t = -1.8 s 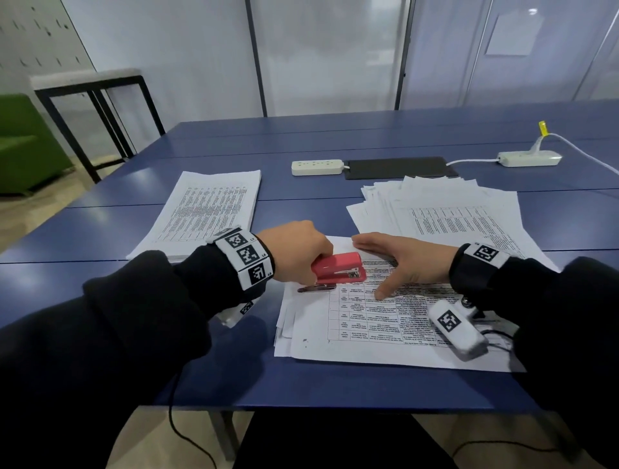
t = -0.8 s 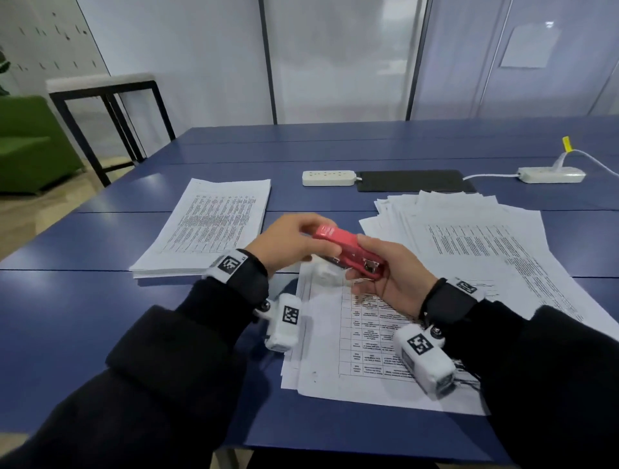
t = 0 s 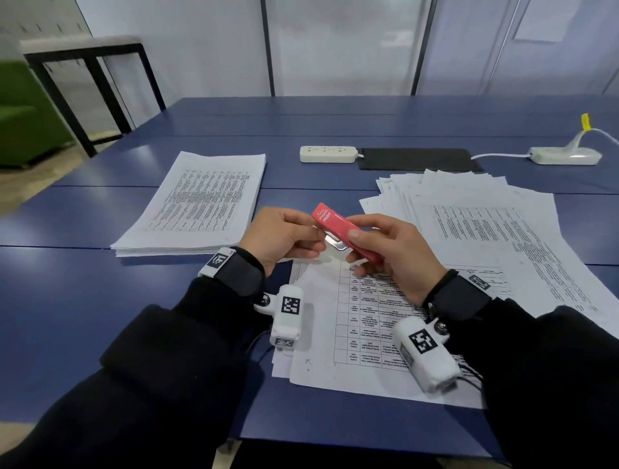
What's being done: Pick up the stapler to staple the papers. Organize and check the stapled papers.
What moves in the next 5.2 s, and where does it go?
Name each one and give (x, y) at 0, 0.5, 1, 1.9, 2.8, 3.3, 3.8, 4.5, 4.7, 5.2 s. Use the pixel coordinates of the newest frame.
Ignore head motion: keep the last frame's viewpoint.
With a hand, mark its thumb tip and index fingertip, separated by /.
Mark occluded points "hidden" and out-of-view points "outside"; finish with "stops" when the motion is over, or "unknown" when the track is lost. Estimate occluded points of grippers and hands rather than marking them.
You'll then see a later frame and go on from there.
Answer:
red stapler: (346, 234) (336, 256) hidden hidden (280, 263) (196, 309) (69, 435) stops
set of printed sheets: (406, 319) (406, 319) (406, 319) (406, 319) (406, 319) (433, 310) (372, 148) (351, 115) (345, 172) (331, 176)
left hand: (323, 239)/(321, 233) (208, 298)/(207, 291) unknown

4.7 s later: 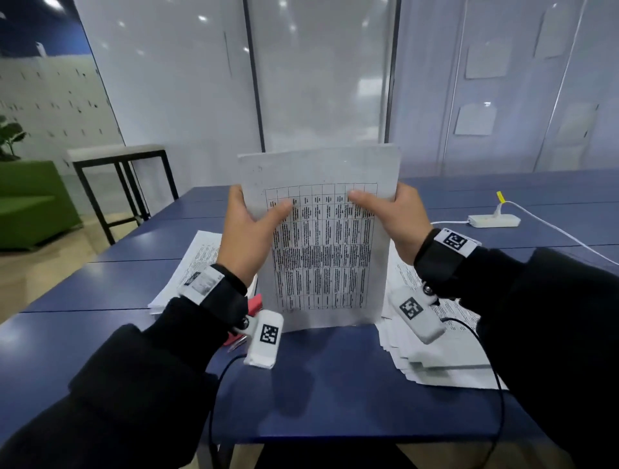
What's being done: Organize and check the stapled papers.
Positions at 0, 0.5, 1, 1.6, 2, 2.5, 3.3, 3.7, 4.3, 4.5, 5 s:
red stapler: (247, 315) (247, 315) (247, 315) (247, 315) (247, 315) (247, 315) (240, 323) (238, 326) (322, 267) (373, 260) (374, 265)
set of printed sheets: (321, 242) (313, 244) (308, 238) (308, 230) (308, 237) (309, 248) (290, 243) (129, 257) (209, 309) (257, 321) (275, 330)
left hand: (291, 201)/(267, 189) (283, 203)/(267, 190) (269, 199)/(261, 190) (261, 168)/(259, 162) (263, 191)/(263, 183) (272, 230)/(273, 225) (246, 228)/(252, 237) (80, 234)/(87, 244) (176, 274)/(179, 285) (237, 280)/(230, 293) (264, 284)/(255, 295)
right hand: (349, 196)/(354, 189) (335, 198)/(341, 195) (326, 200)/(337, 199) (331, 158)/(339, 164) (337, 186)/(337, 181) (333, 218)/(336, 213) (318, 220)/(317, 220) (228, 310)/(233, 298) (323, 242)/(326, 254) (381, 230)/(377, 245) (378, 239)/(368, 257)

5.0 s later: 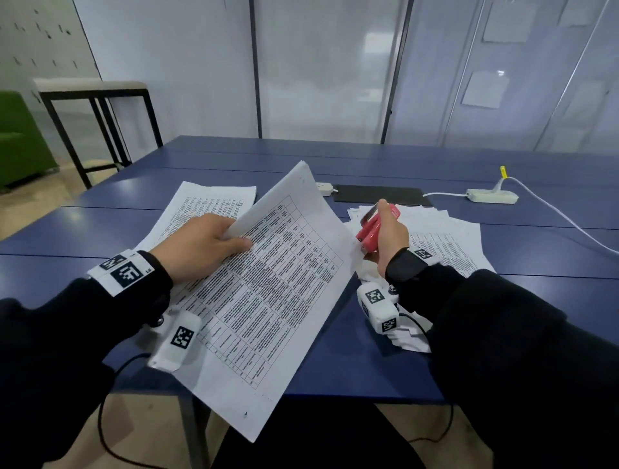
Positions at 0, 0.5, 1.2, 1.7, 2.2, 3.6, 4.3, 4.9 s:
red stapler: (376, 226) (371, 229) (371, 226) (359, 251) (348, 277) hidden hidden hidden
set of printed sheets: (263, 288) (263, 284) (261, 281) (241, 285) (246, 255) (202, 219) stops
left hand: (254, 240)/(243, 251) (255, 237)/(240, 249) (253, 234)/(239, 247) (224, 238)/(222, 247) (206, 230)/(212, 230) (157, 243)/(159, 234) (160, 236)/(140, 234) (153, 236)/(139, 245)
right hand: (377, 203)/(365, 221) (368, 209)/(369, 226) (363, 203)/(363, 226) (350, 224)/(350, 236) (325, 243)/(329, 237) (235, 247)/(238, 246) (229, 247)/(240, 244) (236, 243)/(241, 241)

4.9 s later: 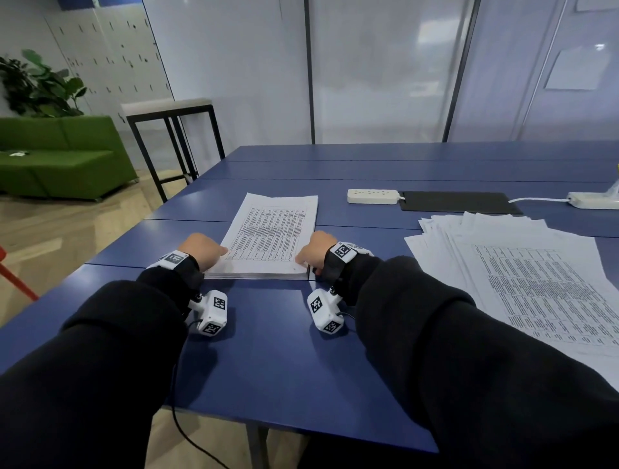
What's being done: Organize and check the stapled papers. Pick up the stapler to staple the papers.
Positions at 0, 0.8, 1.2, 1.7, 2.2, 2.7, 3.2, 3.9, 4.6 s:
red stapler: hidden hidden (438, 305) (429, 319) (398, 321) (398, 311) (377, 306) (440, 299) (457, 317)
set of printed sheets: (268, 234) (292, 244) stops
set of printed sheets: (537, 282) (537, 282) (537, 282) (558, 300) (557, 304) outside (547, 347) (506, 354) (496, 357)
left hand: (223, 250)/(210, 258) (246, 253)/(237, 269) (383, 271)/(389, 246) (404, 320)/(409, 308) (380, 328)/(381, 312) (389, 322)/(382, 305) (364, 316)/(353, 303) (434, 317)/(417, 299) (437, 333)/(438, 314)
right hand: (302, 258)/(307, 256) (326, 264)/(338, 264) (502, 249)/(508, 246) (593, 299)/outside (611, 319)/outside outside (537, 285)/(545, 293) (464, 349)/(439, 282) (471, 338)/(447, 297)

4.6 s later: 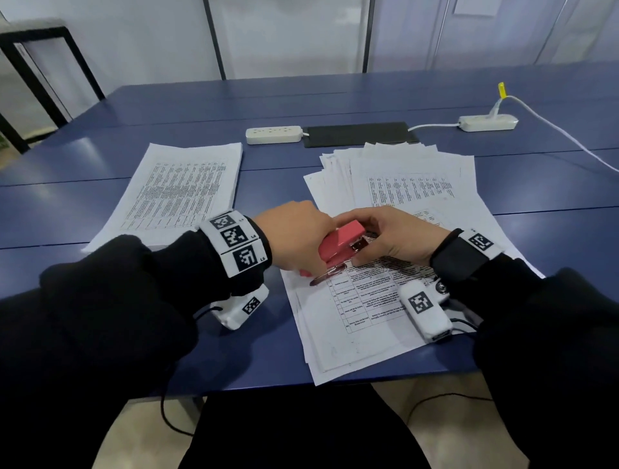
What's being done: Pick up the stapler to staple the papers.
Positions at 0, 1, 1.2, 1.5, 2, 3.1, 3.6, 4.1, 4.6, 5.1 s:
red stapler: (336, 249) (311, 261) (303, 266) (305, 242) (304, 185) (299, 199) (313, 189) (314, 189) (313, 190) hidden
left hand: (322, 268)/(322, 249) (299, 278)/(292, 263) (289, 285)/(280, 268) (286, 258)/(294, 237) (295, 191)/(294, 185) (249, 221)/(250, 222) (227, 178)/(233, 176) (253, 218)/(249, 205) (241, 175)/(242, 183) unknown
right hand: (355, 266)/(335, 230) (338, 262)/(333, 249) (335, 268)/(328, 250) (311, 194)/(306, 210) (311, 168)/(296, 195) (306, 180)/(294, 198) (322, 171)/(307, 189) stops

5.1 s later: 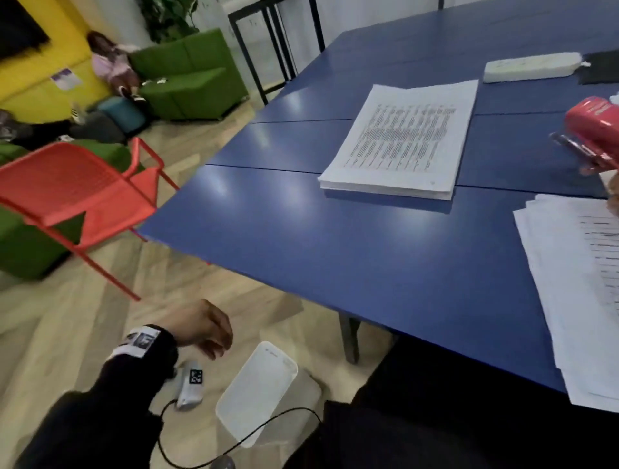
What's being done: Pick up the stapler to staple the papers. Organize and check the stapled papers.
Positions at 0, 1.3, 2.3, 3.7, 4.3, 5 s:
red stapler: hidden hidden (433, 220) hidden (472, 279) (472, 279)
set of printed sheets: (585, 285) (585, 285) outside outside outside outside

